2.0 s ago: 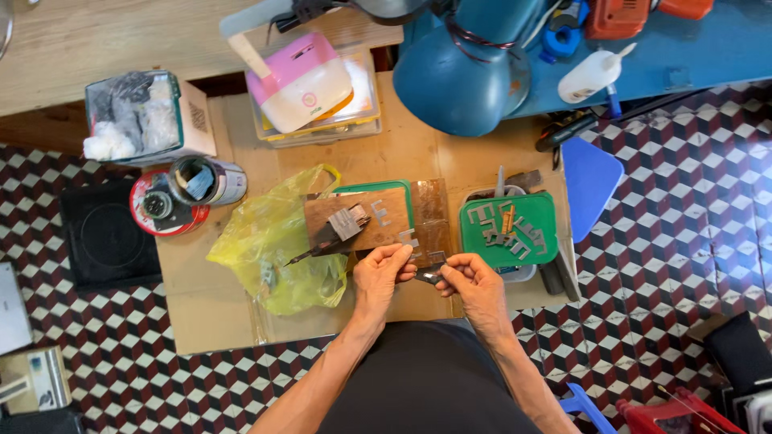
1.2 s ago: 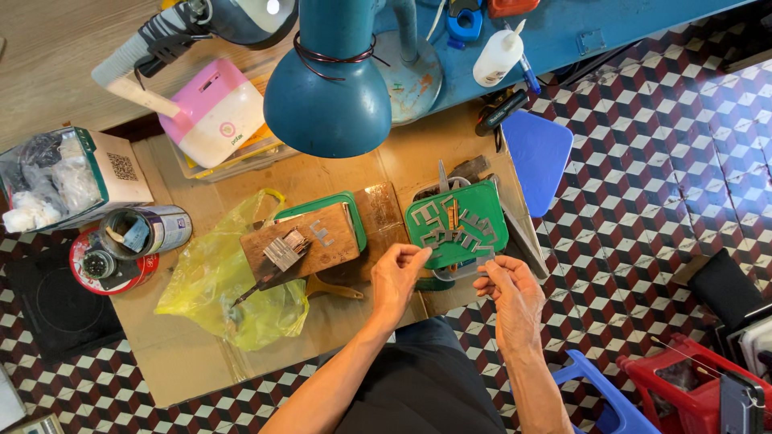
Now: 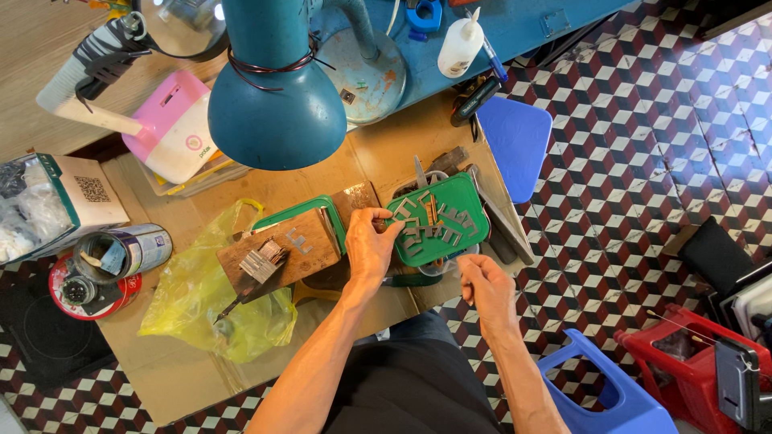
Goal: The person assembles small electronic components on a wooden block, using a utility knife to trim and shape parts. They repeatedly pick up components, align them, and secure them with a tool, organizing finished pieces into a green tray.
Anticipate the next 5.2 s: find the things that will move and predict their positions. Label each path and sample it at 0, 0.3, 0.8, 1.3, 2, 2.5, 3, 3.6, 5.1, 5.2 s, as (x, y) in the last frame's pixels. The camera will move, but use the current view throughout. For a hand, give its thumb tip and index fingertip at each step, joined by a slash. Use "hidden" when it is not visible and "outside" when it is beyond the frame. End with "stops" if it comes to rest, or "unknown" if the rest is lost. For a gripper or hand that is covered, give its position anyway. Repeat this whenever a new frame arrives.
E-shaped metal plate: (468, 253) (457, 259) (440, 267) (423, 276) (407, 257) (362, 264) (352, 274) (345, 253) (388, 263) (374, 259)
E-shaped metal plate: (404, 210) (403, 210) (395, 213) (397, 216) (402, 224) (337, 238) (334, 254) (318, 226) hidden hidden
left hand: (400, 225)/(386, 216) (400, 224)/(386, 217) (394, 221)/(376, 214) (399, 223)/(390, 196) (349, 230)/(345, 222) (303, 257)/(297, 246) (300, 287)/(300, 272) (296, 259)/(287, 243) (310, 234)/(305, 225) (310, 235)/(307, 223)
right hand: (463, 261)/(457, 262) (411, 263)/(420, 256) (410, 260)/(418, 262) (423, 264)/(427, 267) (409, 243)/(410, 239) (358, 251)/(355, 250) (335, 265)/(333, 265) (321, 247)/(319, 216) (390, 253)/(385, 242) (379, 259)/(373, 245)

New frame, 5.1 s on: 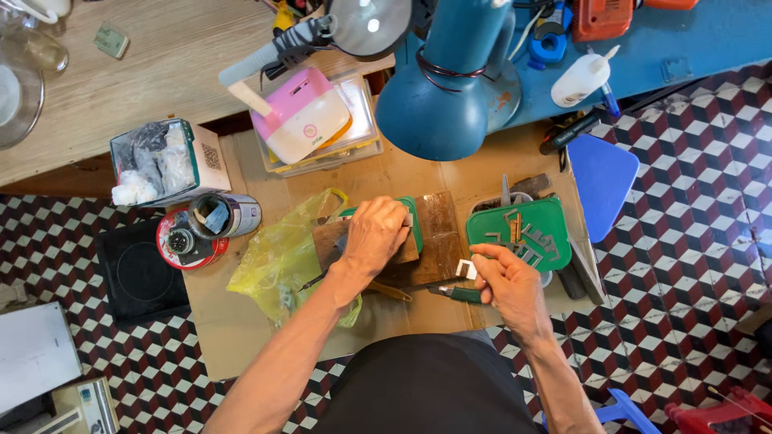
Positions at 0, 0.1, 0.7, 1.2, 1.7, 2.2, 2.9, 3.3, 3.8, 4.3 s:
E-shaped metal plate: (492, 239) (492, 239) (492, 239) (492, 239) (492, 239) (492, 239) (492, 239) (492, 239) (499, 243) (479, 213)
E-shaped metal plate: (466, 270) (450, 263) (413, 245) (410, 239) (402, 238) (413, 243) (398, 250) stops
left hand: (406, 227)/(405, 218) (403, 229)/(405, 217) (387, 217)/(386, 211) (414, 284)/(395, 241) (393, 268)/(390, 257) (392, 266)/(388, 250) (394, 286)/(389, 257) (497, 278)/(499, 243) (504, 255)/(497, 228) (488, 244)/(475, 197)
right hand: (479, 259)/(472, 249) (465, 263)/(458, 250) (422, 249)/(426, 243) (420, 238)/(420, 233) (410, 234)/(407, 228) (418, 243)/(417, 239) (421, 249)/(420, 243) (533, 271)/(554, 253) (540, 267)/(556, 252) (497, 233)/(485, 223)

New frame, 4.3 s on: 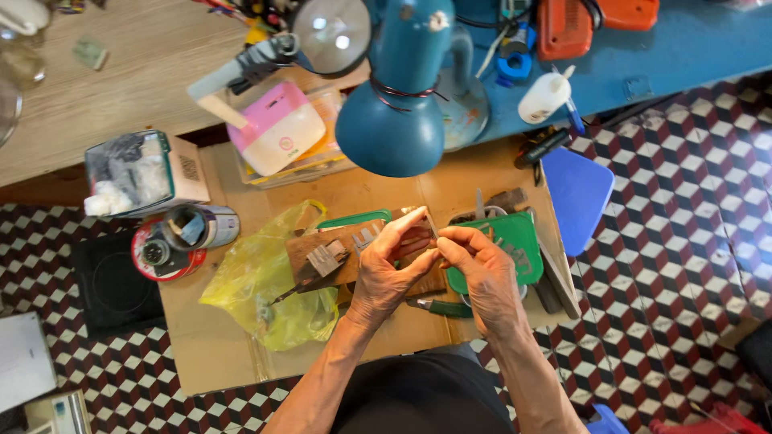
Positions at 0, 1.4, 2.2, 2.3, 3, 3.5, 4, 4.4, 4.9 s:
green-handled utility knife: (443, 307) (443, 307) (443, 307) (443, 307) (417, 299) (433, 371) (490, 275) (511, 296) (430, 294)
E-shaped metal plate: (431, 225) (417, 278) (426, 290) (423, 290) (358, 304) (355, 296) (352, 312) (380, 326) (401, 254)
left hand: (438, 255)/(425, 210) (419, 300)/(413, 265) (426, 310)/(421, 273) (422, 309)/(417, 273) (358, 326)/(360, 283) (332, 304)/(345, 277) (335, 320)/(348, 298) (368, 321)/(381, 307) (399, 276)/(397, 240)
right hand: (446, 245)/(438, 235) (506, 227)/(505, 226) (467, 234)/(471, 230) (490, 231)/(491, 226) (430, 314)/(425, 300) (434, 368)/(437, 340) (482, 282)/(495, 269) (493, 278)/(497, 275) (419, 264)/(406, 250)

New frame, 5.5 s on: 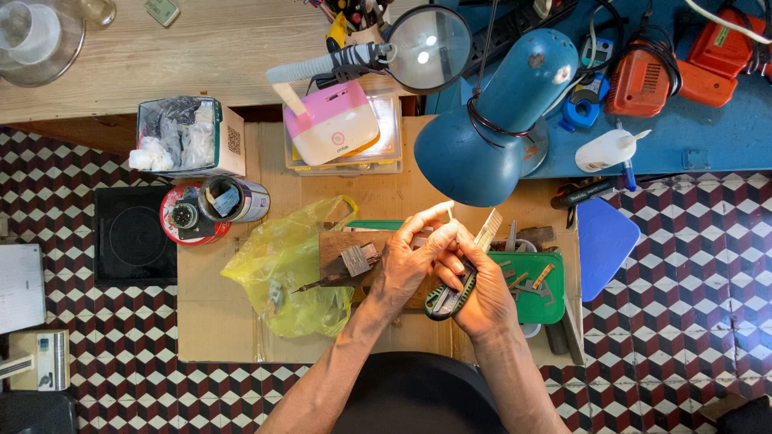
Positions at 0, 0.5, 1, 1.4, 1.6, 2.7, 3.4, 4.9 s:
green-handled utility knife: (462, 272) (464, 277) (474, 294) (484, 299) (484, 301) (483, 299) (473, 293) (470, 282)
left hand: (449, 230)/(450, 204) (453, 241)/(440, 201) (456, 244)/(447, 200) (451, 247)/(448, 204) stops
right hand: (465, 236)/(455, 231) (472, 233)/(450, 225) (482, 253)/(461, 229) (484, 254)/(458, 231) (482, 256)/(459, 234) (482, 254)/(457, 235) (474, 248)/(452, 225) (474, 237)/(450, 213)

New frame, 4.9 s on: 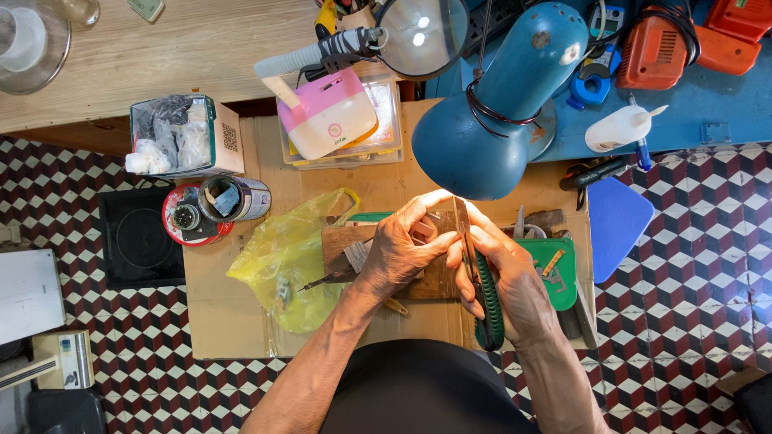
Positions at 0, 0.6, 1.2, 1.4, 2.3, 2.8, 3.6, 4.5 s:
green-handled utility knife: (480, 280) (479, 279) (479, 279) (479, 279) (481, 278) (478, 278) (514, 293) (534, 258)
E-shaped metal plate: (456, 215) (456, 214) (458, 217) (459, 217) (458, 215) (456, 216) (464, 225) (506, 267)
left hand: (456, 239)/(449, 192) (457, 237)/(450, 193) (459, 240)/(451, 194) (458, 239)/(451, 195) (459, 239)/(450, 194) (457, 239)/(449, 194) (465, 252)/(456, 204) (517, 281)/(503, 249)
right hand: (482, 230)/(455, 204) (478, 230)/(456, 202) (479, 235)/(460, 204) (481, 235)/(460, 205) (485, 232)/(459, 205) (482, 231)/(457, 204) (525, 248)/(502, 223) (527, 275)/(544, 246)

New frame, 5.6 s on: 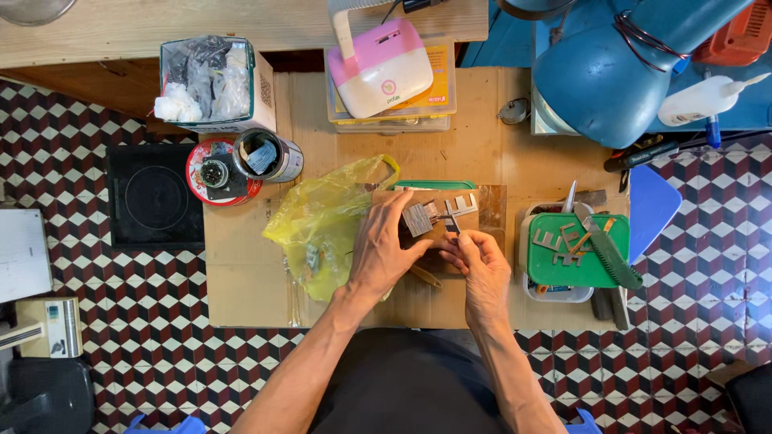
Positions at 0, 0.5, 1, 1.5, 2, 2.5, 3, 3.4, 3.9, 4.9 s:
small transformer with wires: (420, 218) (412, 212) (431, 222) (435, 223) (433, 224) (427, 225) (419, 221) stops
left hand: (425, 242)/(406, 190) (425, 230)/(413, 197) (438, 230)/(439, 214) (439, 231)/(439, 217) (443, 238)/(437, 211) (441, 239)/(426, 201) (428, 233)/(416, 196) (431, 233)/(415, 197) (427, 239)/(409, 195) (419, 240)/(408, 201)
right hand: (468, 236)/(459, 235) (470, 231)/(469, 224) (471, 228)/(476, 217) (466, 235)/(469, 222) (463, 246)/(461, 221) (448, 254)/(450, 230) (442, 244)/(438, 225) (448, 242)/(436, 229) (432, 237)/(436, 214) (454, 246)/(443, 210)

